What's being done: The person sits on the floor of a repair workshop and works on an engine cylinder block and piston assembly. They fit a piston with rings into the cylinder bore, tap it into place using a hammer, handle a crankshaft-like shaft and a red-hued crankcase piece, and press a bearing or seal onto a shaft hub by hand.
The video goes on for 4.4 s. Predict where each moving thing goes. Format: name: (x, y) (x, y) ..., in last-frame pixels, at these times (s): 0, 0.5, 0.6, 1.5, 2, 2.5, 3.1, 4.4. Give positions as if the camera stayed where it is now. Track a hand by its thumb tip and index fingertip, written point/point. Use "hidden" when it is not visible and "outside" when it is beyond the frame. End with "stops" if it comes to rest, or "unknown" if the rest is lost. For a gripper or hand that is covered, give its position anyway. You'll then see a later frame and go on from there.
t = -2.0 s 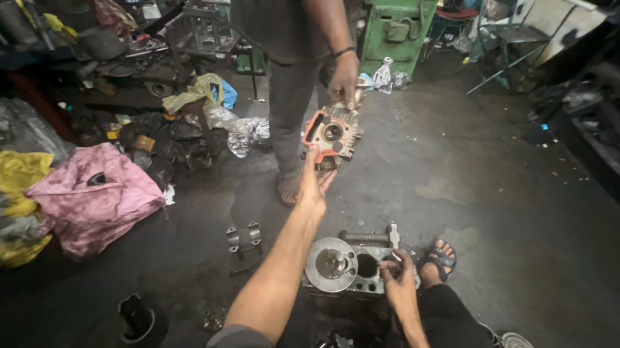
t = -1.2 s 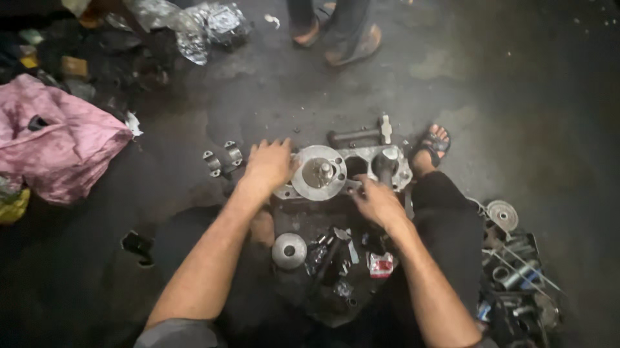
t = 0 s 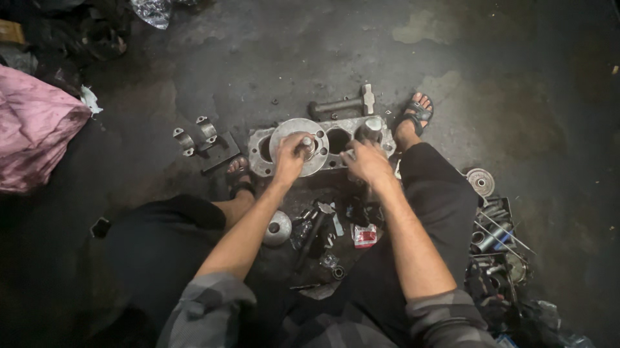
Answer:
short steel crank pin: (306, 143) (307, 142) (306, 141) hidden hidden (319, 85) (374, 131) (307, 144)
left hand: (308, 148)/(312, 133) (305, 157)/(297, 127) (305, 160)/(296, 127) (310, 162)/(302, 130) (305, 159)/(304, 128) (316, 162)/(302, 128) (313, 160)/(296, 128) (306, 152)/(313, 139)
right hand: (340, 154)/(346, 143) (299, 144)/(300, 126) (302, 144)/(301, 128) (296, 123)/(300, 130) (302, 121)/(310, 137) (323, 74)/(326, 101) (378, 112)/(375, 122) (340, 121)/(342, 108)

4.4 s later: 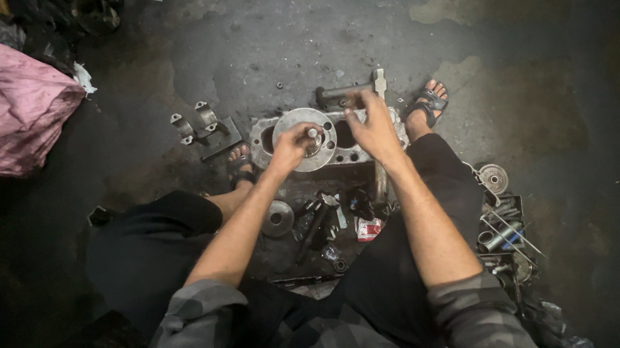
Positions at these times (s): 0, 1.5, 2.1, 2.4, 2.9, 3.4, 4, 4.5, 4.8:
steel crankshaft half with round web: (310, 144) (316, 142) (316, 141) stops
short steel crank pin: (313, 135) (321, 133) (321, 132) (321, 131) hidden hidden (323, 130) stops
large steel sledge hammer: (381, 174) (345, 125) (338, 119) (337, 117) (327, 122) (322, 127) (351, 117) (356, 128) (358, 135)
left hand: (311, 143)/(319, 130) (319, 136)/(326, 121) (318, 136)/(323, 120) (317, 135)/(324, 120) (315, 134)/(323, 120) (314, 136)/(322, 123) (322, 138)/(325, 120) (329, 134)/(332, 118) (322, 123)/(325, 94)
right hand: (349, 112)/(351, 98) (345, 163)/(357, 149) (335, 155)/(345, 139) (335, 150)/(346, 138) (327, 153)/(337, 143) (325, 156)/(335, 143) (347, 143)/(356, 135) (558, 19)/outside (353, 140)/(358, 130)

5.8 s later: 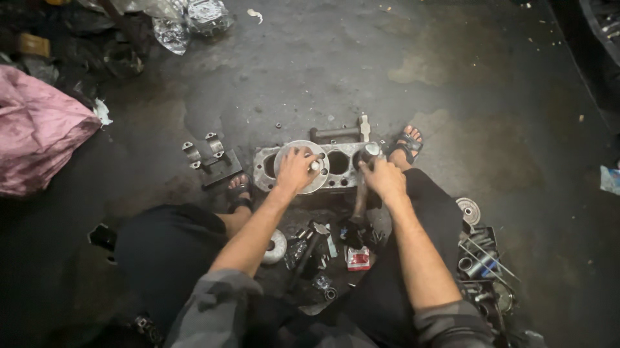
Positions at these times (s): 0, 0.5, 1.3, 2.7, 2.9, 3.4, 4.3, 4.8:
steel crankshaft half with round web: (309, 168) (284, 127) (298, 145) (324, 158) (327, 158) (340, 167) (346, 151) (329, 193)
short steel crank pin: (315, 166) (257, 105) (280, 122) (304, 131) (311, 131) (328, 144) (325, 133) hidden
left hand: (319, 172)/(321, 156) (275, 98)/(288, 105) (289, 108)/(302, 116) (313, 111)/(331, 130) (325, 127)/(325, 138) (325, 136)/(338, 143) (332, 124)/(337, 124) (337, 137)/(323, 161)
right hand: (358, 164)/(370, 167) (345, 163)/(351, 163) (339, 162)/(333, 159) (349, 181)/(340, 170) (335, 184)/(331, 175) (348, 184)/(340, 192) (364, 162)/(337, 178) (328, 209)/(324, 179)

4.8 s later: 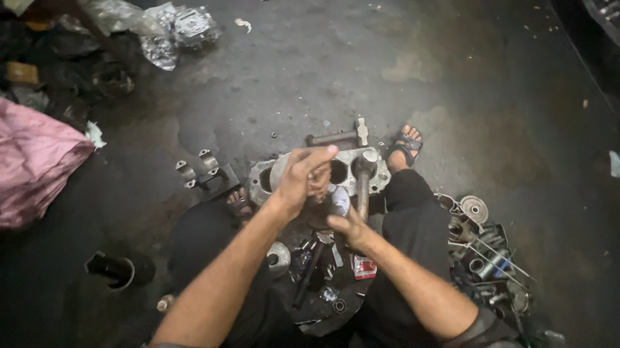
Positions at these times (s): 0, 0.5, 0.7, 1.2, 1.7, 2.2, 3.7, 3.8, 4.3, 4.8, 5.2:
steel crankshaft half with round web: (328, 205) (306, 195) (311, 189) (326, 193) (336, 190) (337, 188) (342, 178) (342, 176) (353, 178) (335, 174) (337, 178)
short steel crank pin: hidden hidden hidden hidden hidden hidden hidden hidden (339, 165) (327, 155) (347, 168)
left hand: (332, 148)/(319, 174) (299, 130)/(291, 153) (280, 118)/(281, 146) (305, 121)/(306, 150) (313, 122)/(324, 145) (313, 119)/(322, 144) (313, 115)/(321, 139) (312, 113)/(317, 140) (325, 128)/(335, 131) (310, 161)/(331, 158) (325, 162)/(332, 158)
right hand: (329, 220)/(323, 188) (303, 206)/(294, 180) (300, 204)/(300, 175) (330, 198)/(314, 194) (349, 187)/(328, 188) (351, 180)/(328, 190) (360, 165)/(333, 174) (359, 163)/(330, 169) (373, 179)/(343, 179) (331, 184)/(337, 158) (329, 183)/(334, 161)

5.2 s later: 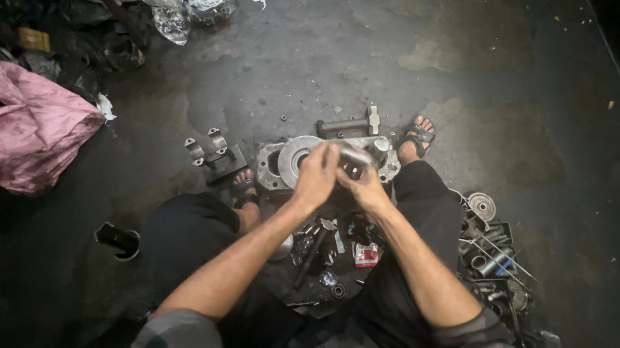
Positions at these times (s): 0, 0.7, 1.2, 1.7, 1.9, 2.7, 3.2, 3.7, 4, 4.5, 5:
steel crankshaft half with round web: (346, 165) (315, 169) (300, 146) (304, 141) (295, 140) (321, 170) (323, 180) (295, 151) (316, 160) (315, 162) (312, 185)
short steel crank pin: (356, 157) (342, 170) (322, 150) hidden hidden hidden hidden (320, 152) (337, 161) hidden hidden
large steel sledge hammer: (379, 149) (378, 151) (376, 157) (359, 153) (371, 156) (367, 158) (357, 166) (389, 168) (388, 201) (367, 187) (382, 148)
left hand: (335, 148)/(341, 145) (305, 149)/(330, 150) (286, 130)/(309, 121) (293, 126)/(311, 119) (283, 123)/(302, 118) (324, 159)/(338, 163) (326, 171)/(340, 175) (282, 128)/(309, 129) (306, 139)/(323, 149) (303, 140)/(320, 143) (309, 173)/(324, 169)
right hand: (337, 170)/(344, 149) (345, 175)/(367, 134) (364, 164)/(382, 163) (356, 181)/(355, 183) (365, 182)/(363, 188) (372, 182)/(366, 202) (371, 186)/(360, 200) (377, 196)/(379, 191) (369, 207)/(372, 192) (355, 210)/(357, 199) (378, 169)/(376, 187)

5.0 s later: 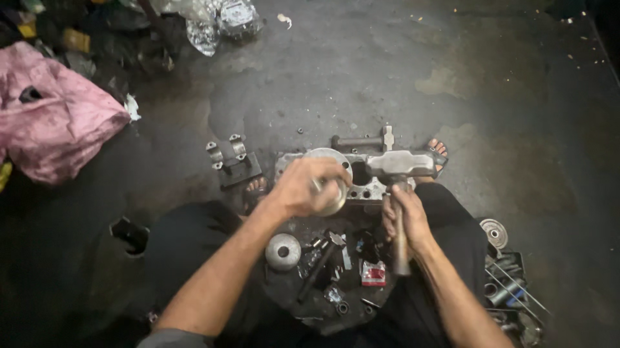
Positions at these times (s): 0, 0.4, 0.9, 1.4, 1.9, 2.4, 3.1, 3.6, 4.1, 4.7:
steel crankshaft half with round web: (330, 195) (335, 201) (341, 205) (334, 191) (346, 209) (342, 206) (344, 198) (343, 201) (323, 194) (308, 197)
left hand: (328, 183)/(343, 181) (340, 194)/(355, 191) (349, 195)/(360, 188) (338, 171)/(351, 172) (348, 196)/(362, 195) (346, 191)/(362, 190) (344, 176)/(360, 185) (345, 181)/(360, 188) (325, 171)/(345, 177) (320, 216)/(318, 193)
right hand: (394, 185)/(391, 204) (397, 173)/(394, 191) (377, 175)/(386, 171) (343, 200)/(336, 178) (340, 217)/(339, 208) (340, 209)/(336, 207) (346, 217)/(341, 217) (350, 218)/(344, 209) (349, 223)/(347, 186) (384, 191)/(378, 181)

